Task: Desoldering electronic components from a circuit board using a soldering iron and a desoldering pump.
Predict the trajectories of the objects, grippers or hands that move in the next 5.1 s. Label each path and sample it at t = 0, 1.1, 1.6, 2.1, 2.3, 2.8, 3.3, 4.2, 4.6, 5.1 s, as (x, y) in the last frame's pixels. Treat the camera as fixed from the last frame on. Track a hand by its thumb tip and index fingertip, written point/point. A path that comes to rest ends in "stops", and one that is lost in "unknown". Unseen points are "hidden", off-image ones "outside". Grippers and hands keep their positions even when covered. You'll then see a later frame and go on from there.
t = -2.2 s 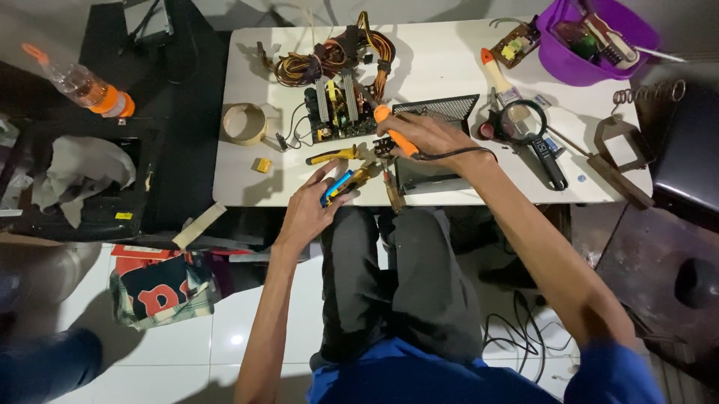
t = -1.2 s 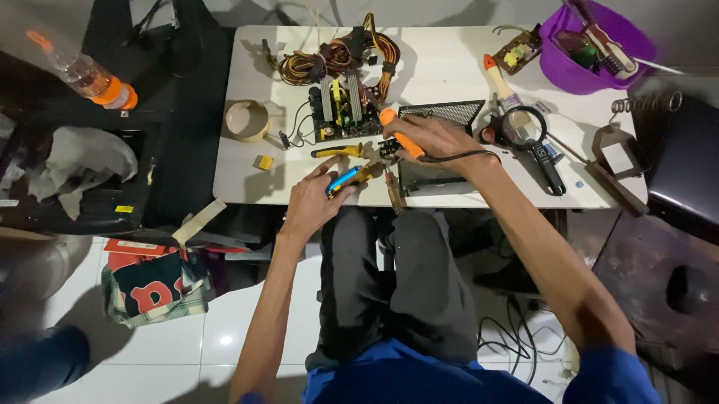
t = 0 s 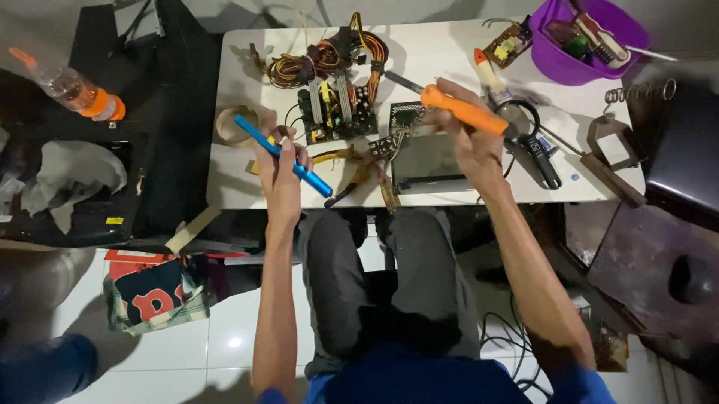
orange soldering iron: (447, 103) (455, 115) (446, 118) stops
blue desoldering pump: (282, 155) (333, 127) (306, 130) (315, 124) (314, 125) (317, 125) stops
left hand: (286, 141)/(275, 115) (317, 124)/(338, 103) (295, 130)/(299, 112) (304, 127)/(305, 107) (303, 129)/(303, 108) (307, 127)/(305, 108) stops
right hand: (443, 111)/(437, 83) (451, 105)/(448, 127) (440, 109)/(440, 137) stops

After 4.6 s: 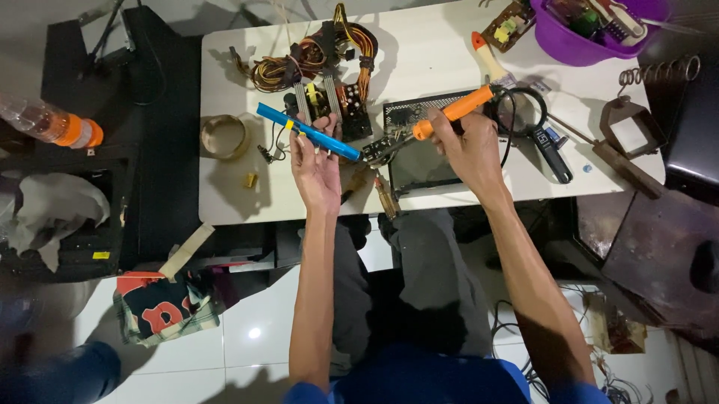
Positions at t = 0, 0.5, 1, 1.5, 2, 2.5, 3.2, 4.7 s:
orange soldering iron: (437, 121) (438, 122) (451, 114) (461, 109) (466, 100) (464, 99) (497, 101) (470, 125)
right hand: (429, 114)/(434, 146) (429, 115)/(435, 145) (453, 97)/(445, 120) (464, 93)/(457, 99) (468, 95)/(464, 93) (462, 95)/(465, 88) (519, 94)/(507, 92) (476, 126)/(485, 110)

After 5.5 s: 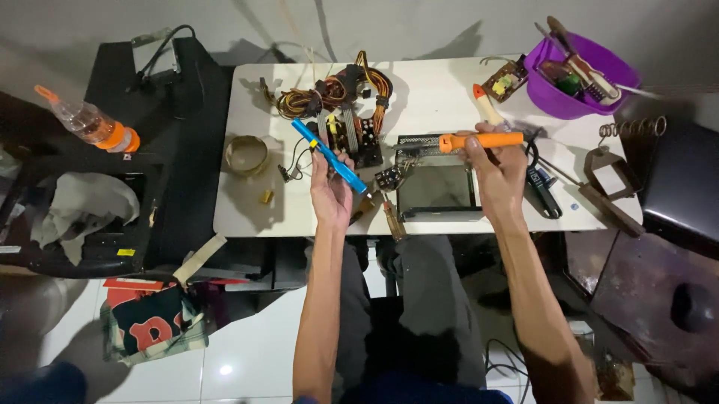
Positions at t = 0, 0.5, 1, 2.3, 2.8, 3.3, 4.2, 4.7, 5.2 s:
orange soldering iron: (462, 141) (450, 144) (455, 154) (448, 158) stops
left hand: (315, 154)/(323, 141) (314, 153)/(318, 138) (323, 156)/(317, 141) (327, 156)/(321, 141) stops
right hand: (469, 138)/(476, 129) (456, 141)/(461, 134) (459, 148)/(471, 142) (451, 156)/(461, 148) stops

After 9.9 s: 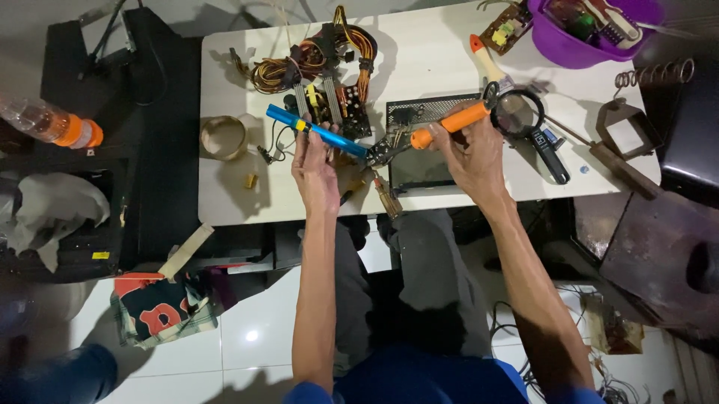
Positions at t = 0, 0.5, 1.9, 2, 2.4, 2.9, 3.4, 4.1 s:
blue desoldering pump: (318, 130) (317, 130) (318, 131) (317, 131) (316, 132) (307, 156) (312, 151) (314, 150)
left hand: (314, 132)/(306, 115) (313, 134)/(306, 115) (311, 137)/(304, 120) (311, 135)/(304, 119) (312, 135)/(305, 117) (305, 158)/(295, 139) (309, 154)/(298, 135) (311, 152)/(302, 134)

